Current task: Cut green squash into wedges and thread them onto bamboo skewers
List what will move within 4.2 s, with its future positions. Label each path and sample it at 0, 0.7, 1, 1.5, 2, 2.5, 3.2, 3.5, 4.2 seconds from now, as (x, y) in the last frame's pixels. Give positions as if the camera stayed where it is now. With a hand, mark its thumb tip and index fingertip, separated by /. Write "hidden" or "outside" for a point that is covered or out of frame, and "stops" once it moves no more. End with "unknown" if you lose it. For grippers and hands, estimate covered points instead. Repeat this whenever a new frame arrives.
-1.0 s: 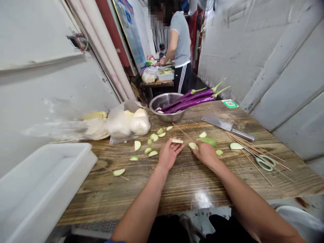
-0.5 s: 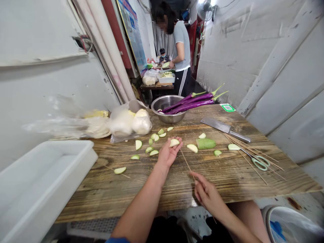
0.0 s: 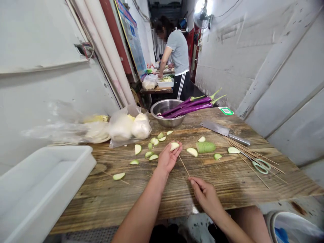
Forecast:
thin bamboo skewer: (192, 182) (191, 179) (191, 179) (191, 179) (191, 179) (191, 179) (183, 180) stops
right hand: (192, 182)/(186, 178) (191, 180)/(186, 174) (191, 180)/(186, 174) (191, 180)/(186, 174) (191, 180)/(186, 174) (191, 180)/(186, 174) (177, 164)/(173, 167) (175, 166)/(172, 169) (176, 164)/(173, 170)

